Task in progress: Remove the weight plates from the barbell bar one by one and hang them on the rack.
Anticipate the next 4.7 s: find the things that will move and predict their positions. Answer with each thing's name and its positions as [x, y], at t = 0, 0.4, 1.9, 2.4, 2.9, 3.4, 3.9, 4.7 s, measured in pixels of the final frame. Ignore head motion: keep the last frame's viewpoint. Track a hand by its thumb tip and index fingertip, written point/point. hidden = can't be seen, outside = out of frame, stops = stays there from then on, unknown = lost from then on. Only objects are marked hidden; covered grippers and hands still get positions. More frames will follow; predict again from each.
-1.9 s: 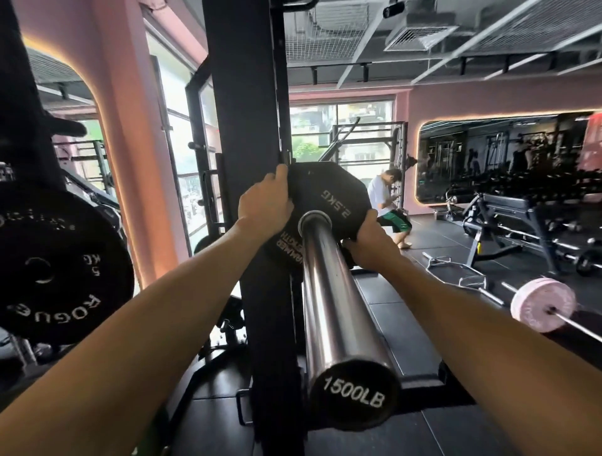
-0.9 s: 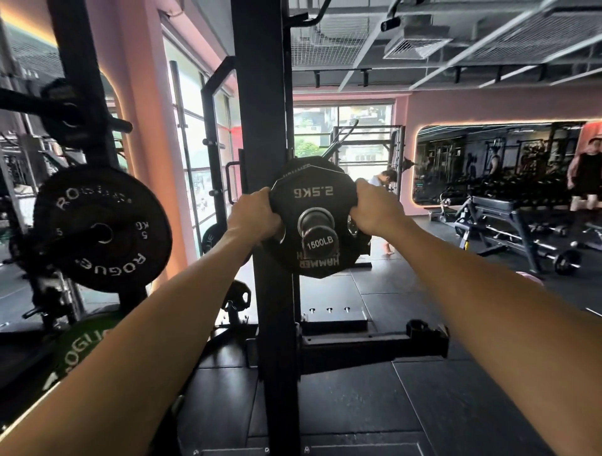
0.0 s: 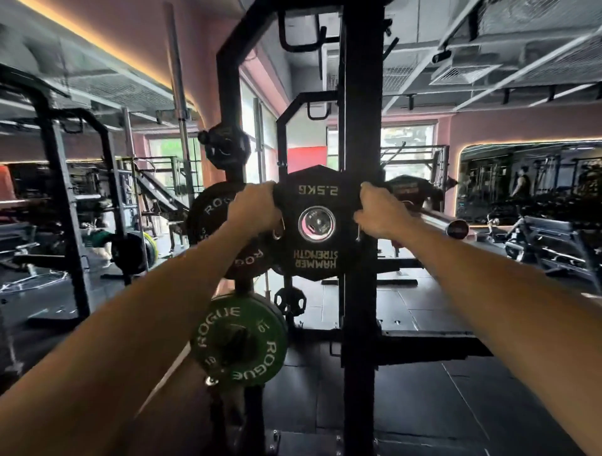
black 2.5 kg Hammer Strength plate: [317, 224] [175, 213] [202, 138] [224, 146] stops
left hand: [269, 208]/[269, 195] [132, 198]/[138, 185] [182, 129]/[183, 112] [208, 137]/[209, 117] [208, 144]/[203, 125] [201, 183]/[198, 168] [184, 203]/[182, 190] [302, 213]/[292, 192]
right hand: [348, 214]/[351, 204] [212, 204]/[215, 195] [224, 135]/[225, 135] [237, 140]/[241, 125] [237, 148]/[247, 133] [230, 185]/[245, 165] [229, 207]/[248, 183] [371, 219]/[393, 189]

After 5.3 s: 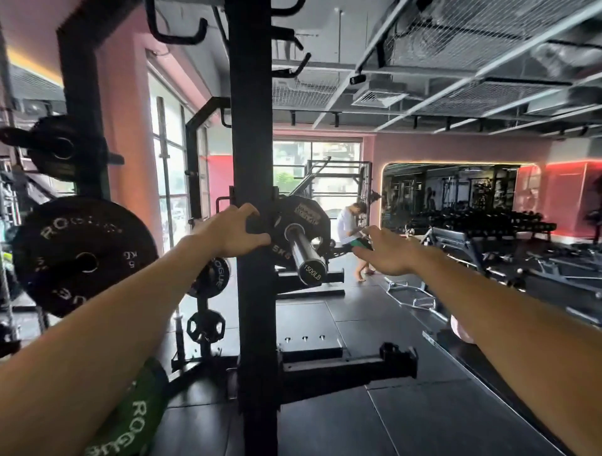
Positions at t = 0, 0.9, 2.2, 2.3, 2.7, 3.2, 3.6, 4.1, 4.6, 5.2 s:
black 5 kg Hammer Strength plate: [296, 232] [296, 230] [311, 271] [313, 276] [228, 280] outside outside outside [5, 280] [66, 271]
left hand: [272, 237]/[257, 212] [276, 217]/[276, 196] [263, 247]/[267, 242] [260, 248]/[262, 245] [145, 244]/[145, 239] outside outside outside outside [36, 258]/[31, 240]
right hand: [351, 245]/[363, 229] [318, 243]/[330, 234] [362, 256]/[369, 255] [366, 260]/[376, 262] [296, 258]/[308, 261] outside outside outside [39, 266]/[57, 262] [90, 260]/[109, 246]

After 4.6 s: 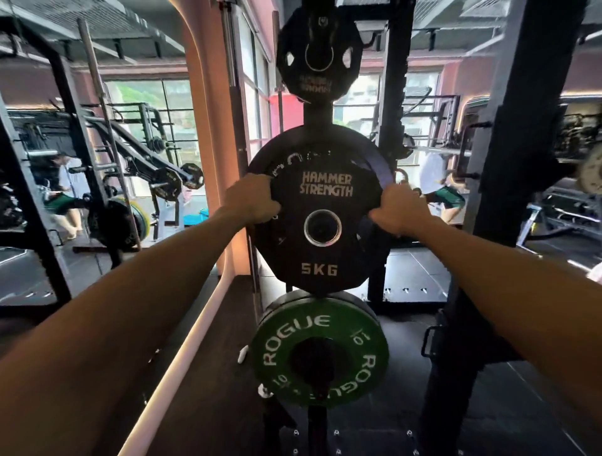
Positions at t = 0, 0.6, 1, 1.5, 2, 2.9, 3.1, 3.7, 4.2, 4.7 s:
black 5 kg Hammer Strength plate: [322, 228] [321, 219] [319, 212] stops
left hand: [276, 206]/[273, 195] [290, 202]/[279, 180] [292, 196]/[282, 180] [292, 197]/[283, 174] [321, 188]/[305, 165] [547, 233]/[487, 199] outside/[592, 223] outside outside outside/[585, 153]
right hand: [374, 211]/[382, 206] [353, 205]/[370, 188] [349, 196]/[360, 182] [350, 197]/[361, 182] [362, 190]/[378, 174] [590, 220]/[567, 180] outside outside outside outside

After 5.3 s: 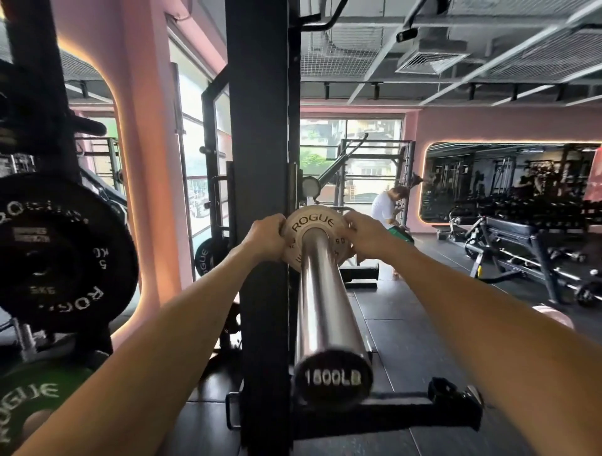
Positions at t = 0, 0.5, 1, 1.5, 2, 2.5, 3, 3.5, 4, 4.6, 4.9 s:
small white 0.5 kg Rogue plate: [316, 238] [330, 318] hidden hidden hidden outside outside outside outside outside hidden
left hand: [282, 241]/[282, 238] [256, 317]/[267, 306] outside unknown
right hand: [336, 229]/[341, 232] [364, 284]/[374, 287] unknown

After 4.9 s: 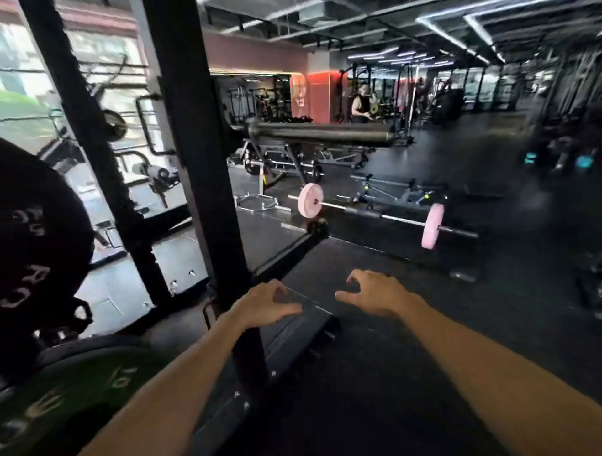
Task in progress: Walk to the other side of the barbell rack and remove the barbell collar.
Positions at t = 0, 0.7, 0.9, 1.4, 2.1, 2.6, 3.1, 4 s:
left hand: [303, 309]/[288, 295] outside outside [440, 438]/[428, 438] [467, 321]/[461, 327] [431, 263]/[426, 268] [391, 226]/[389, 231] [313, 209]/[313, 213]
right hand: [334, 293]/[348, 283] outside outside outside [525, 331]/[532, 341] [461, 253]/[463, 256] [414, 223]/[415, 225] [326, 199]/[327, 200]

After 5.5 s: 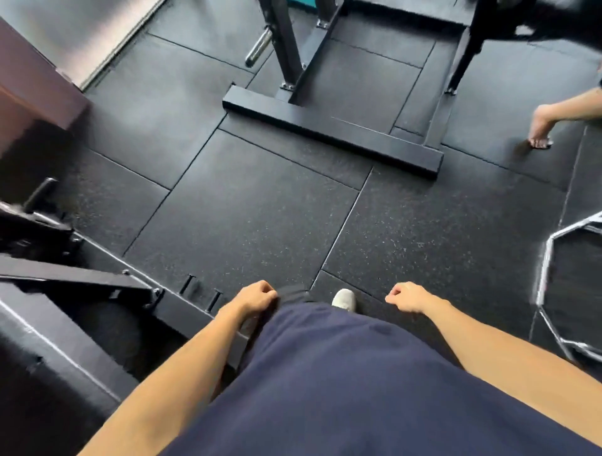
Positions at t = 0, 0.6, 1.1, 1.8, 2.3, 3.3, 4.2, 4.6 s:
left hand: [274, 290]/[270, 293] [216, 140]/[216, 150] [188, 91]/[190, 108] [183, 103]/[194, 118] [120, 97]/[134, 109] unknown
right hand: [384, 291]/[387, 293] [292, 114]/[295, 120] [230, 51]/[237, 57] [159, 60]/[164, 66] [100, 68]/[100, 81] unknown

